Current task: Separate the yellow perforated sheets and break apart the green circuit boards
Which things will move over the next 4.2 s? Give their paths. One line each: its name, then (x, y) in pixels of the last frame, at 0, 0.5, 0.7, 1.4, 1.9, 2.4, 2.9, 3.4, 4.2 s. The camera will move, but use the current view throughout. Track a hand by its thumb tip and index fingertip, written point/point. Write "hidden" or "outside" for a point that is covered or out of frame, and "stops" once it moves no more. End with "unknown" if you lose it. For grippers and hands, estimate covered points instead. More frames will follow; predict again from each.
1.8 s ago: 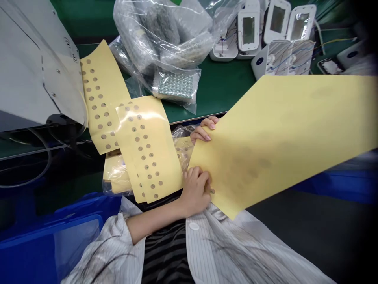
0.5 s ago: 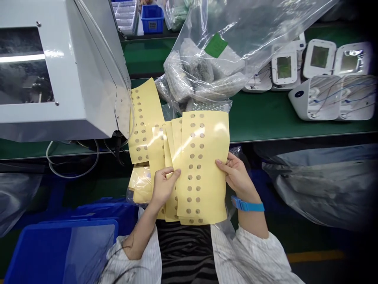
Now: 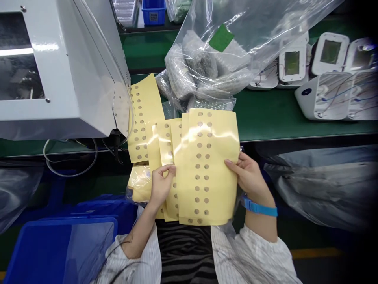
bunch of yellow dotted sheets: (208, 166) (214, 170) (216, 172) (198, 169) (200, 179) (221, 156) (186, 175) (220, 164) (157, 111)
stack of yellow dotted sheets: (162, 158) (185, 165) (170, 167) (162, 164) (162, 165) (178, 183) stops
small pile of yellow dotted sheets: (145, 114) (145, 114) (145, 114) (145, 114) (145, 114) (144, 112) (143, 112) (151, 110) (132, 127)
left hand: (177, 165)/(178, 168) (174, 168)/(166, 150) (173, 167)/(162, 150) (184, 174)/(177, 156) (183, 171)/(174, 157) (139, 153)/(133, 153) (139, 153)/(140, 155) (155, 146)/(151, 155) (144, 151)/(143, 150)

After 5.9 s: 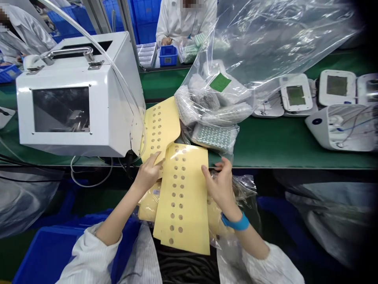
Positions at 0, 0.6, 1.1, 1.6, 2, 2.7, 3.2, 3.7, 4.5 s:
bunch of yellow dotted sheets: (161, 129) (163, 132) (156, 127) (168, 139) (158, 130) (147, 141) (156, 138) (162, 137) (162, 134)
stack of yellow dotted sheets: (184, 197) (210, 196) (221, 198) (222, 198) (221, 201) (219, 200) (219, 203) (218, 202) (220, 199)
small pile of yellow dotted sheets: (143, 151) (143, 151) (143, 151) (152, 146) (159, 142) (156, 137) hidden hidden hidden
left hand: (158, 163)/(166, 158) (165, 170)/(163, 171) (143, 162)/(148, 146) (168, 177)/(168, 180) (150, 165)/(154, 159) (150, 170)/(143, 167) unknown
right hand: (204, 165)/(219, 154) (227, 186)/(231, 178) (235, 191)/(237, 182) (235, 190)/(237, 181) (234, 186)/(233, 178) (233, 187)/(233, 179) (233, 188)/(233, 180) (232, 185)/(231, 177) (235, 184)/(234, 175)

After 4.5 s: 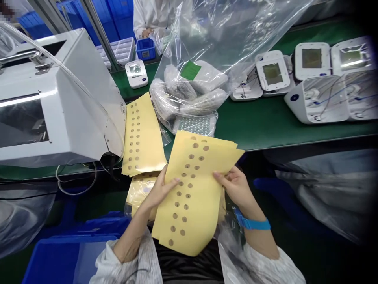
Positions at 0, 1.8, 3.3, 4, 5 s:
stack of yellow dotted sheets: (195, 189) (167, 188) (224, 199) (291, 210) (173, 190)
single yellow dotted sheet: hidden (244, 129) (229, 130) stops
single yellow dotted sheet: hidden hidden (165, 184) (159, 183) (146, 168)
left hand: (180, 178)/(174, 163) (156, 172)/(154, 161) (157, 173)/(155, 165) (144, 169)/(147, 163) (151, 172)/(152, 170)
right hand: (215, 171)/(215, 163) (248, 100)/(261, 95) (198, 170)/(199, 165) (242, 168)/(235, 161) (184, 173)/(187, 166)

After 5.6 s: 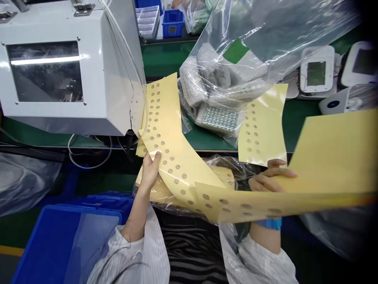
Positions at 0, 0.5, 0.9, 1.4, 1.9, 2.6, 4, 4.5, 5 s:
stack of yellow dotted sheets: (301, 177) (302, 213) (302, 249) (307, 249) (326, 235) (321, 215) (292, 194) hidden hidden
single yellow dotted sheet: (180, 166) (184, 167) (182, 166) (178, 170) (176, 166) (170, 161) (172, 174) (162, 167) (152, 163)
left hand: (161, 151)/(160, 146) (162, 150)/(159, 144) (163, 153)/(159, 145) (171, 186)/(159, 166) (196, 198)/(196, 200) (195, 195)/(202, 194) (190, 229)/(181, 196) (183, 218)/(186, 209) (173, 210)/(177, 206)

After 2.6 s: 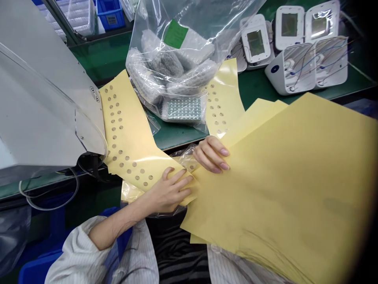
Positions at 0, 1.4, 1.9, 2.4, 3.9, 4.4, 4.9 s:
stack of yellow dotted sheets: (283, 189) (260, 166) hidden hidden (149, 134) (143, 128) (133, 131)
single yellow dotted sheet: (148, 170) (153, 183) (139, 180) (122, 184) (147, 197) (142, 186) (138, 186)
left hand: (180, 196)/(187, 193) (182, 237)/(169, 201) (172, 231)/(174, 216) (157, 230)/(161, 221) (146, 218)/(135, 201) (137, 195)/(127, 180) (136, 194)/(127, 180)
right hand: (241, 151)/(231, 153) (231, 143)/(207, 157) unknown

